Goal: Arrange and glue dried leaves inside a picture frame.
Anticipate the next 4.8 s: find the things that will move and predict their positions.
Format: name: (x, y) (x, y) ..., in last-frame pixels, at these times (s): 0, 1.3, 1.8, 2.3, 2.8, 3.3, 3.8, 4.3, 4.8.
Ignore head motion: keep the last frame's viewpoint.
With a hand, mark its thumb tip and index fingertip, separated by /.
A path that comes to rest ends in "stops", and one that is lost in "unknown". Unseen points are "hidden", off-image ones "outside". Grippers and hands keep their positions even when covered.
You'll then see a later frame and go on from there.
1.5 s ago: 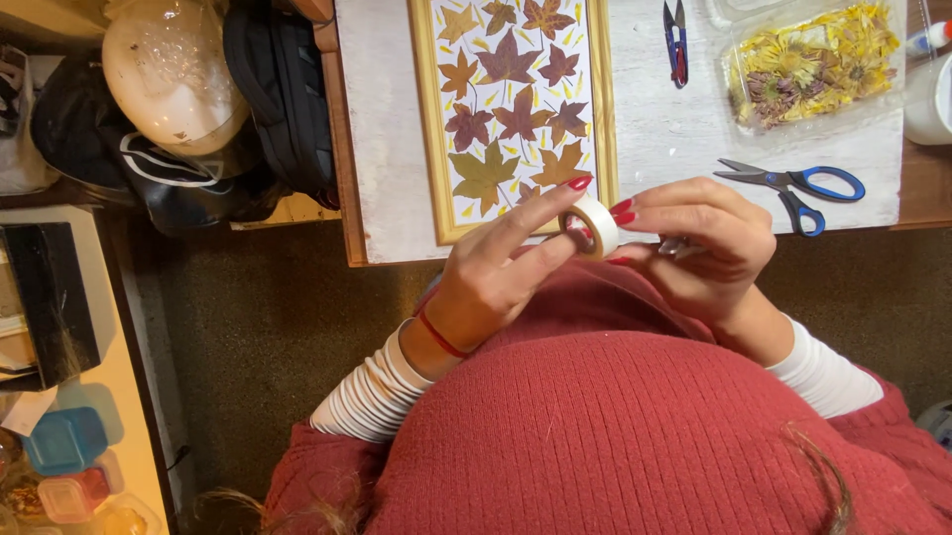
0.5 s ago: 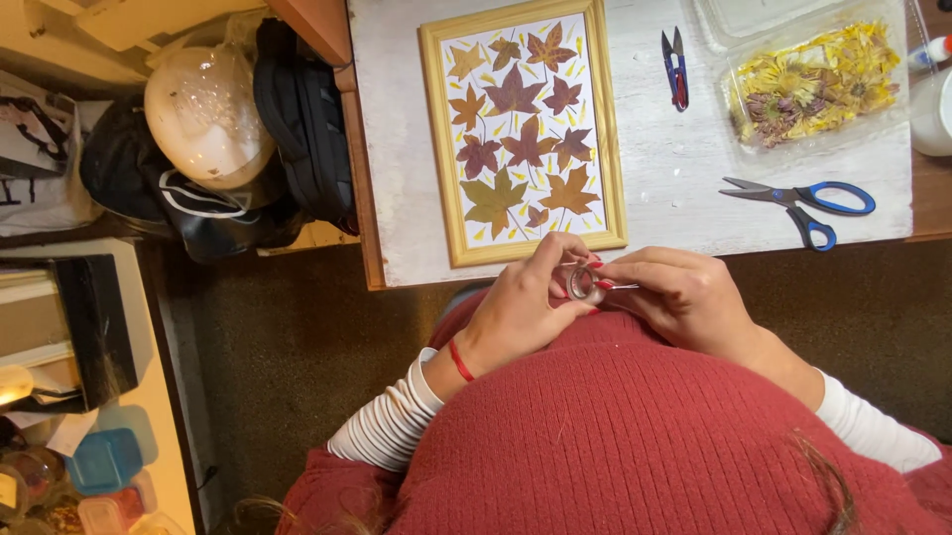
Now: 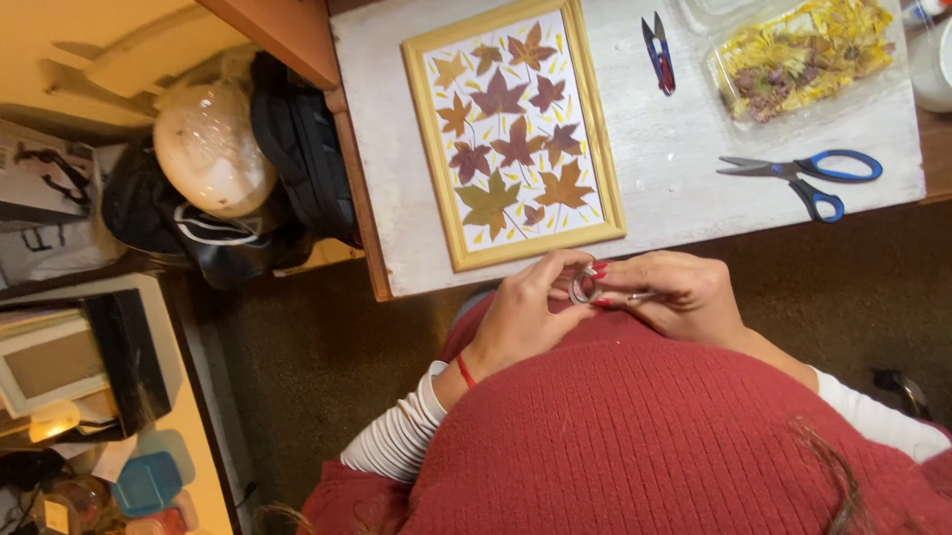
metal tweezers: (640, 297) (616, 259) (595, 261) (589, 262) (581, 261) (582, 259) (579, 262) (592, 256) (591, 257)
left hand: (596, 311)/(584, 255) (586, 299)/(586, 259) (585, 295)/(586, 260) (584, 295)/(583, 264) (584, 296)/(584, 265) (585, 296)/(585, 265) (581, 291)/(584, 258) (588, 294)/(587, 261) (588, 293)/(586, 262)

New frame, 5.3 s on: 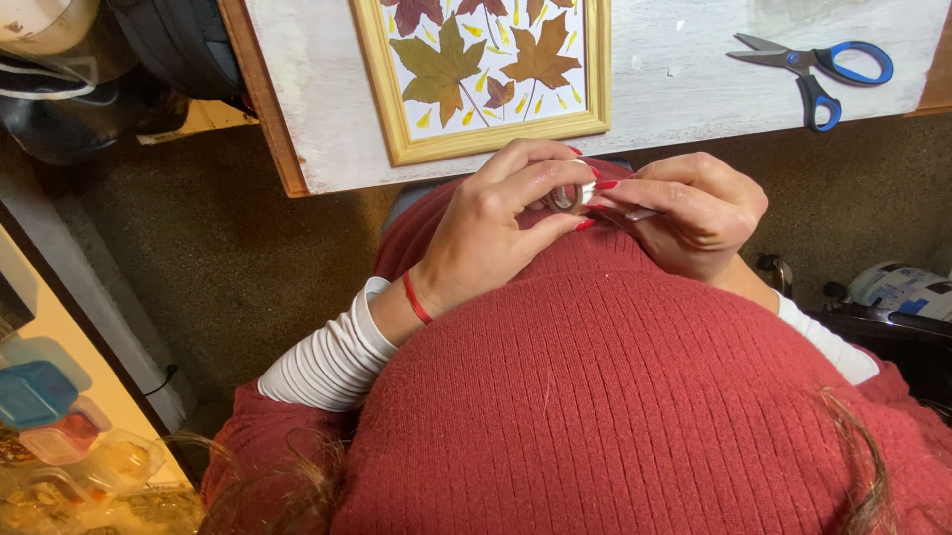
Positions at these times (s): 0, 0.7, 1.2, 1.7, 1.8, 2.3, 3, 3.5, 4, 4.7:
white tape roll: (571, 189) (575, 189) (576, 193) (582, 198) (590, 196) (587, 182) (578, 163) (598, 191) (598, 178) (615, 168)
blue and black scissors: (806, 64) (806, 64) (806, 64) (806, 64) (806, 64) (806, 64) (802, 58) (826, 79) (802, 126) (741, 168)
metal tweezers: (641, 214) (648, 210) (618, 233) (630, 223) (661, 215) (698, 70) (712, 76) stops
left hand: (582, 221)/(586, 176) (583, 221)/(588, 173) (583, 223)/(587, 175) (594, 222)/(600, 179) (588, 220)/(601, 179) (582, 202)/(589, 166) (577, 185)/(582, 145) (610, 215)/(624, 183) (591, 199)/(603, 159) (607, 193)/(620, 146)
right hand: (608, 198)/(618, 182) (602, 200)/(625, 182) (614, 221)/(620, 202) (612, 192)/(630, 183) (622, 197)/(639, 189) (698, 86)/(701, 58) (830, 118)/(849, 74) (824, 150)/(872, 97) (793, 184)/(794, 131) (807, 207)/(794, 142)

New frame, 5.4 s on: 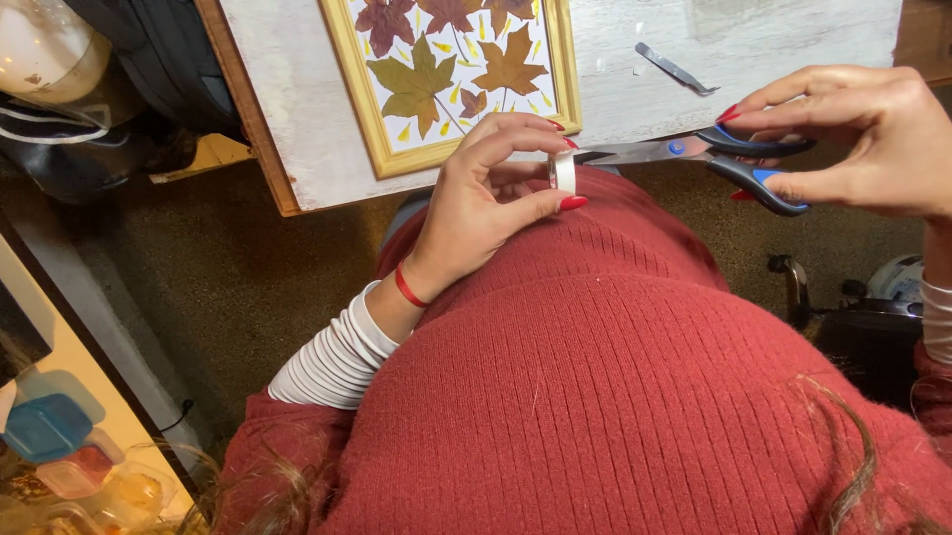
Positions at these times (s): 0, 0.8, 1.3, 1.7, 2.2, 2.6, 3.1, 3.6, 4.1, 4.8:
white tape roll: (562, 172) (574, 186) (573, 187) (580, 152) (615, 45) (618, 27) (621, 5) stops
blue and black scissors: (693, 150) (674, 161) (668, 159) (729, 139) (784, 102) (768, 85) (805, 68) stops
small piece of tape: hidden hidden hidden hidden hidden hidden (699, 102) (660, 123) (659, 109) (664, 95)
left hand: (564, 196)/(568, 149) (578, 210)/(584, 165) (577, 212)/(582, 162) (590, 181)/(588, 92) (616, 64)/outside (644, 30)/outside (660, 129)/(689, 83) (638, 151)/(673, 96) (633, 141)/(653, 95) (644, 102)/(655, 89)
right hand: (768, 180)/(743, 119) (753, 180)/(722, 127) (744, 178)/(717, 132) (771, 188)/(747, 137) (817, 130)/(822, 97) (810, 103)/(800, 89) (720, 132)/(695, 120) (681, 139)/(658, 131) (674, 124)/(662, 113) (678, 108)/(678, 109)

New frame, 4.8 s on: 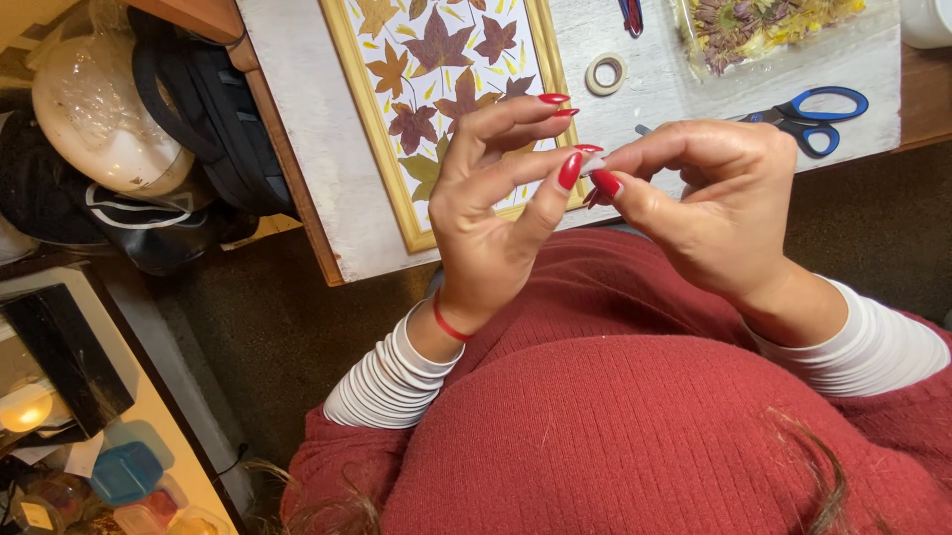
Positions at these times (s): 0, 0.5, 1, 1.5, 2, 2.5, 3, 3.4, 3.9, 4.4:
metal tweezers: (643, 131) (643, 131) (643, 131) (652, 133) (645, 125) (603, 136) (561, 138) (552, 144) (561, 152) (564, 130)
small piece of tape: (592, 163) (507, 131) (468, 146) (438, 145) (476, 177) (509, 212) (509, 213) (508, 213) (510, 221) hidden
left hand: (571, 171)/(579, 161) (476, 150)/(493, 132) (429, 164)/(463, 151) (388, 170)/(439, 156) (408, 195)/(473, 183) (434, 225)/(505, 224) (433, 226)/(510, 227) (434, 225)/(510, 227) (427, 223)/(503, 226) (405, 213)/(442, 194)
right hand: (609, 171)/(611, 171) (657, 92)/(659, 94) (645, 85)/(641, 81) (673, 143)/(687, 137) (635, 149)/(629, 124) (618, 133)/(616, 125) (553, 157)/(562, 144) (541, 178)/(550, 162) (535, 190)/(557, 176) (548, 165)/(569, 168)

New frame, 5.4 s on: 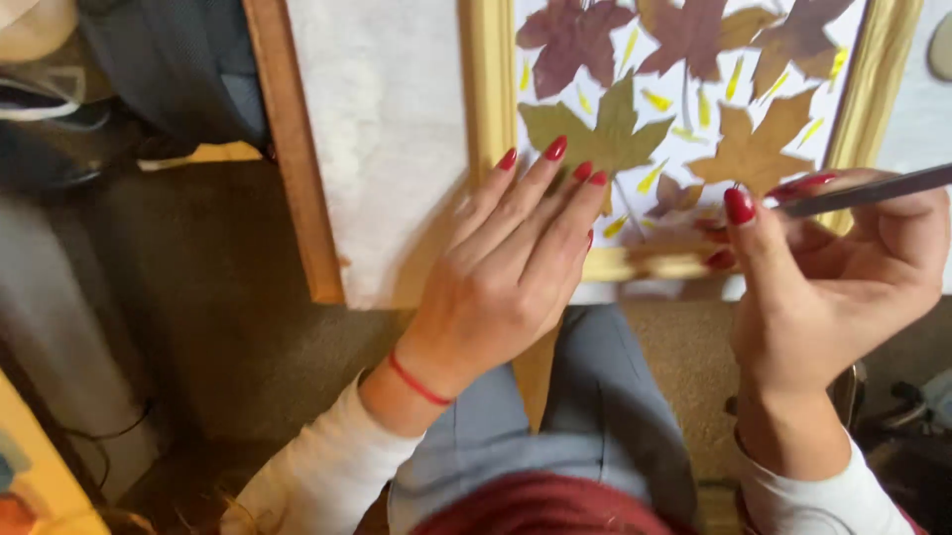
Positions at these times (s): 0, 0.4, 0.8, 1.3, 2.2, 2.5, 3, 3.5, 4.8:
metal tweezers: (848, 196) (809, 215) (792, 217) (770, 201) (722, 175) (716, 177) (720, 193) (712, 194) (710, 191)
small piece of tape: hidden (668, 234) (658, 238) (639, 243) hidden hidden hidden hidden hidden
left hand: (586, 228)/(593, 175) (595, 250)/(588, 193) (592, 245)/(595, 196) (598, 253)/(597, 201) (601, 258)/(608, 214) (593, 255)/(606, 214) (587, 261)/(594, 221) (603, 334)/(559, 289) (647, 378)/(576, 245)
right hand: (755, 219)/(816, 220) (751, 223)/(810, 203) (732, 219)/(785, 197) (700, 230)/(769, 195) (633, 206)/(725, 166) (630, 212)/(719, 171) (633, 229)/(724, 195) (631, 227)/(711, 193) (629, 221)/(702, 189)

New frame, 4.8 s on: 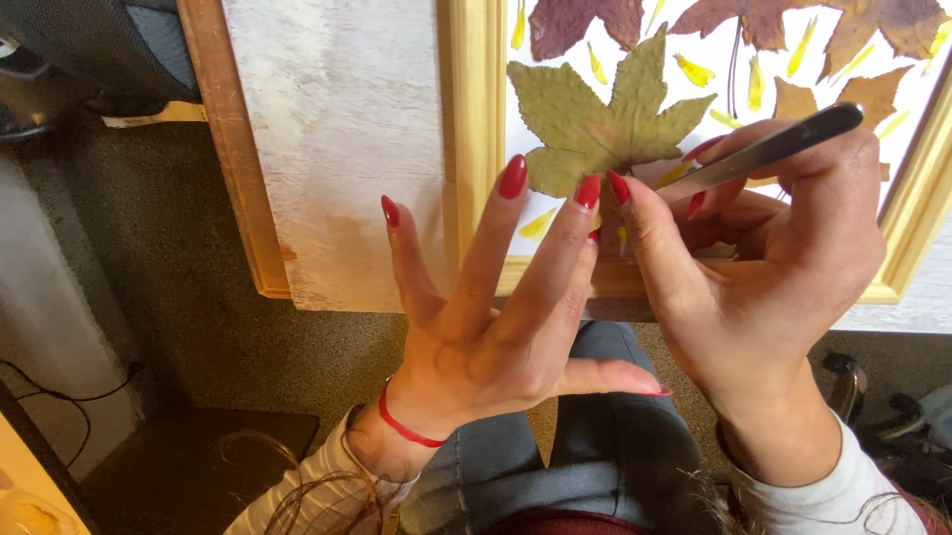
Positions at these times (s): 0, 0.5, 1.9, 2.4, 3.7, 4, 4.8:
metal tweezers: (751, 158) (750, 159) (885, 248) (640, 315) (614, 296) (605, 306) (739, 533)
left hand: (655, 390)/(574, 226) (656, 389)/(571, 206) (637, 407)/(580, 254) (590, 358)/(517, 234) (614, 342)/(502, 217) (607, 332)/(499, 210) (606, 319)/(461, 194)
right hand: (643, 196)/(741, 155) (648, 199)/(738, 159) (815, 254)/(844, 246) (622, 306)/(667, 282) (606, 295)/(638, 250) (609, 296)/(648, 273) (731, 533)/(751, 496)

